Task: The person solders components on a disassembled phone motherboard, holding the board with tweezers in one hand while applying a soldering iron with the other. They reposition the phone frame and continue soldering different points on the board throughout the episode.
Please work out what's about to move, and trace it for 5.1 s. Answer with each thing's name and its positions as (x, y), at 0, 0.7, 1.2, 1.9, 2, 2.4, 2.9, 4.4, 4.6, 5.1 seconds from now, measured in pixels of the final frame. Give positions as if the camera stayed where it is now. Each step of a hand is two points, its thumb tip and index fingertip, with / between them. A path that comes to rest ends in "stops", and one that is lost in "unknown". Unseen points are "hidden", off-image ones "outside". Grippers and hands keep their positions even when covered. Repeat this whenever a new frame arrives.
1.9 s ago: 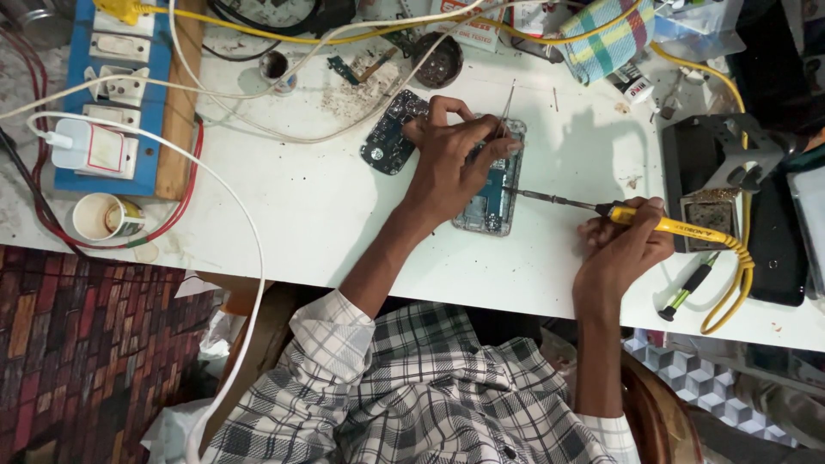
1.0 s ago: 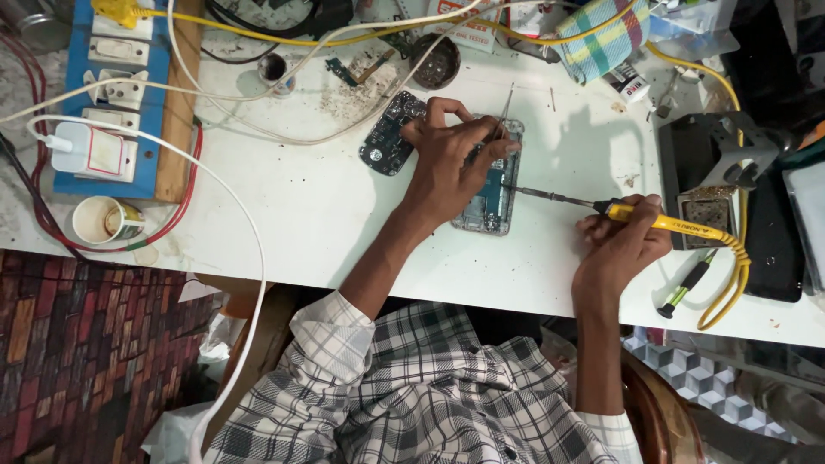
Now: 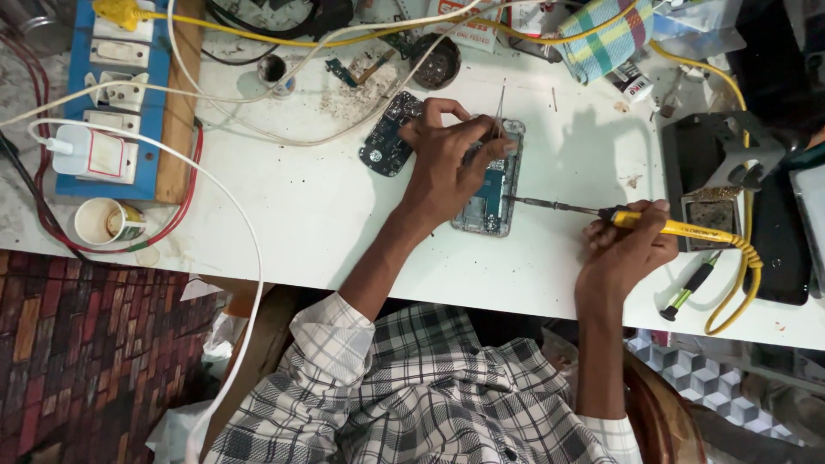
yellow soldering iron: (627, 219) (621, 224) (618, 219) (618, 230) (619, 231) (617, 225) (619, 232) (617, 239) (615, 235) (628, 228)
metal tweezers: (499, 120) (497, 120) (493, 121) (490, 122) (490, 123) (484, 122) (486, 121) (482, 132) stops
left hand: (515, 149)/(504, 140) (513, 151)/(504, 141) (510, 148)/(498, 144) (510, 151)/(499, 149) (510, 151)/(499, 149) (506, 152)/(494, 151) (508, 153)/(496, 152) (505, 158)/(490, 162) stops
right hand: (668, 206)/(639, 218) (657, 206)/(627, 221) (653, 202)/(622, 218) (652, 211)/(623, 226) (651, 212)/(626, 225) (654, 207)/(621, 222) (652, 213)/(627, 226) (657, 220)/(621, 236) (654, 218)/(615, 232) (688, 229)/(634, 220)

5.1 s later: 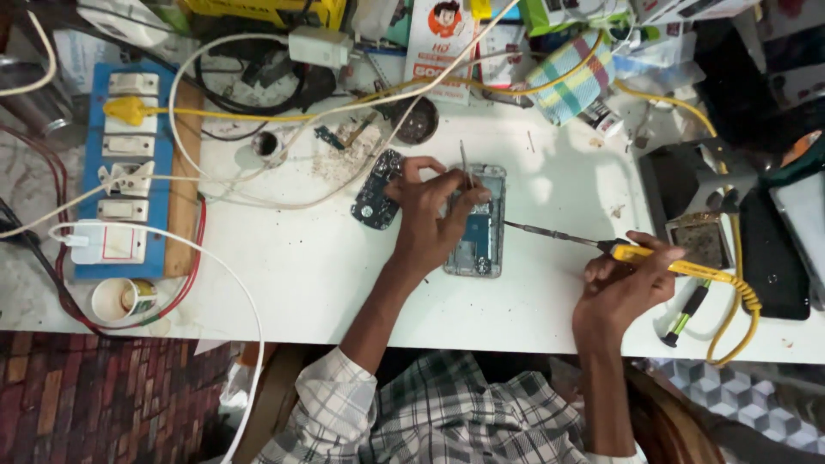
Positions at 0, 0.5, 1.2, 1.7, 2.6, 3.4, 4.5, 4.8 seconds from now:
yellow soldering iron: (625, 253) (622, 249) (611, 241) (607, 238) stops
right hand: (683, 250)/(630, 243) (633, 244)/(619, 241) (641, 226)/(617, 234) (637, 222)/(608, 229) (629, 223)/(606, 240) stops

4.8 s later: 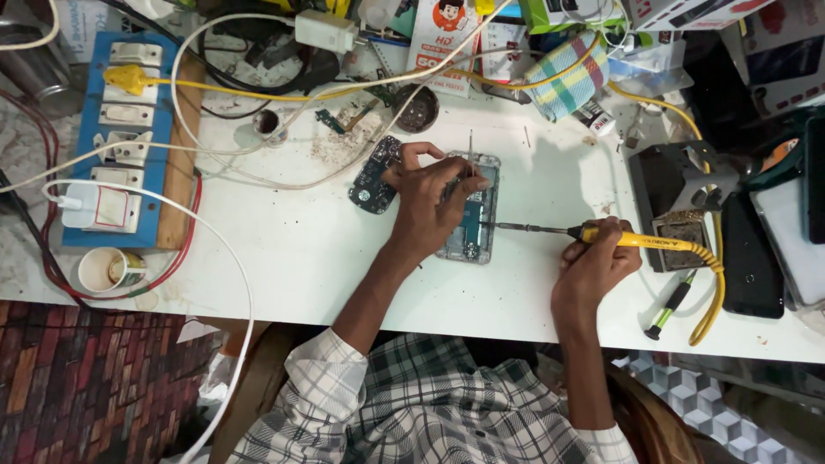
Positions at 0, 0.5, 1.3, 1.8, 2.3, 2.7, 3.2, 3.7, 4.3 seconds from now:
metal tweezers: (470, 162) (470, 162) (471, 160) (471, 160) (470, 159) (474, 161) (440, 143) (430, 153) (439, 163)
left hand: (490, 185)/(479, 184) (490, 184)/(479, 185) (491, 183)/(480, 182) (490, 182)/(479, 181) (489, 182)/(477, 182) (490, 183)/(479, 182) (457, 166)/(465, 163) (445, 163)/(444, 162) (452, 177)/(456, 166)

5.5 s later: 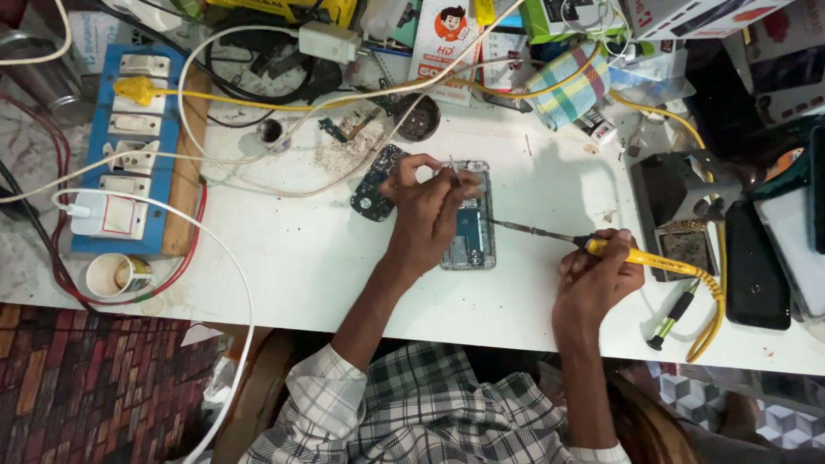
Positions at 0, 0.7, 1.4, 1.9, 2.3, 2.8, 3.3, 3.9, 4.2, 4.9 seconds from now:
yellow soldering iron: (599, 247) (603, 228) stops
metal tweezers: (455, 179) (467, 174) (477, 177) (477, 179) (474, 177) (470, 174) stops
right hand: (628, 230)/(598, 243) (630, 212)/(602, 225) stops

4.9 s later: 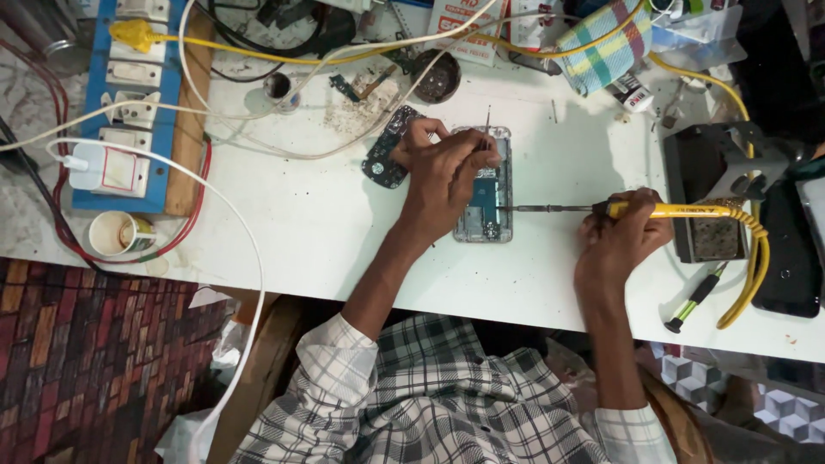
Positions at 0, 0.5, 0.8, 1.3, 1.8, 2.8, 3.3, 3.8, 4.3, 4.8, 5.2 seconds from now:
yellow soldering iron: (619, 209) (618, 213) (623, 210) (620, 209) (620, 211) (647, 211) (640, 216) (634, 213) (631, 216) (637, 208) (621, 217)
metal tweezers: (487, 135) (485, 135) (487, 136) (490, 138) (488, 136) (464, 117) (430, 113) (418, 136) (442, 124) (461, 122) (468, 126)
left hand: (496, 154)/(497, 158) (492, 152)/(494, 158) (499, 156)/(495, 156) (499, 155)/(497, 152) (499, 154)/(495, 156) (485, 141)/(483, 106) (451, 120)/(458, 135) (397, 109)/(478, 110) (459, 106)/(459, 164) (474, 111)/(461, 53) (463, 106)/(478, 112)
right hand: (649, 189)/(624, 207) (646, 193)/(620, 213) (653, 192)/(629, 206) (649, 191)/(622, 209) (646, 191)/(623, 213) (694, 204)/(655, 208) (678, 207)/(643, 216) (675, 205)/(636, 212) (672, 206)/(636, 212) (691, 218)/(636, 203) (664, 220)/(618, 210)

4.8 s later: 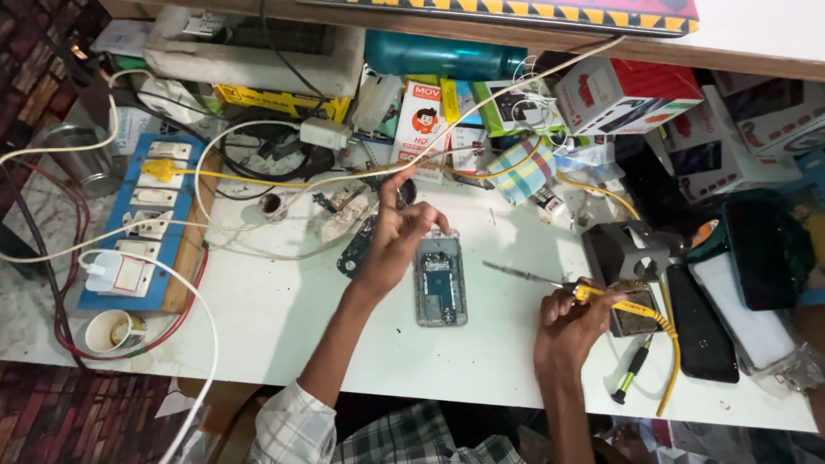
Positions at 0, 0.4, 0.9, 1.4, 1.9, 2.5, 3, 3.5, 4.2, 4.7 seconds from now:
yellow soldering iron: (581, 291) (570, 300) (575, 301) (573, 305) (574, 307) (565, 302) (563, 304) (566, 298) stops
left hand: (432, 217)/(419, 174) (423, 213)/(437, 217) (433, 226)/(447, 231) (427, 236)/(433, 237) (426, 233)/(440, 220) (426, 238)/(435, 236) (424, 243)/(434, 239) (425, 247)/(434, 237) (438, 239)/(442, 238) (447, 237)/(452, 226)
right hand: (625, 297)/(581, 287) (604, 300)/(567, 293) (611, 301)/(574, 297) (599, 294)/(574, 297) (602, 295)/(577, 305) (583, 286)/(560, 301) (580, 286)/(561, 304) (585, 281)/(564, 298) stops

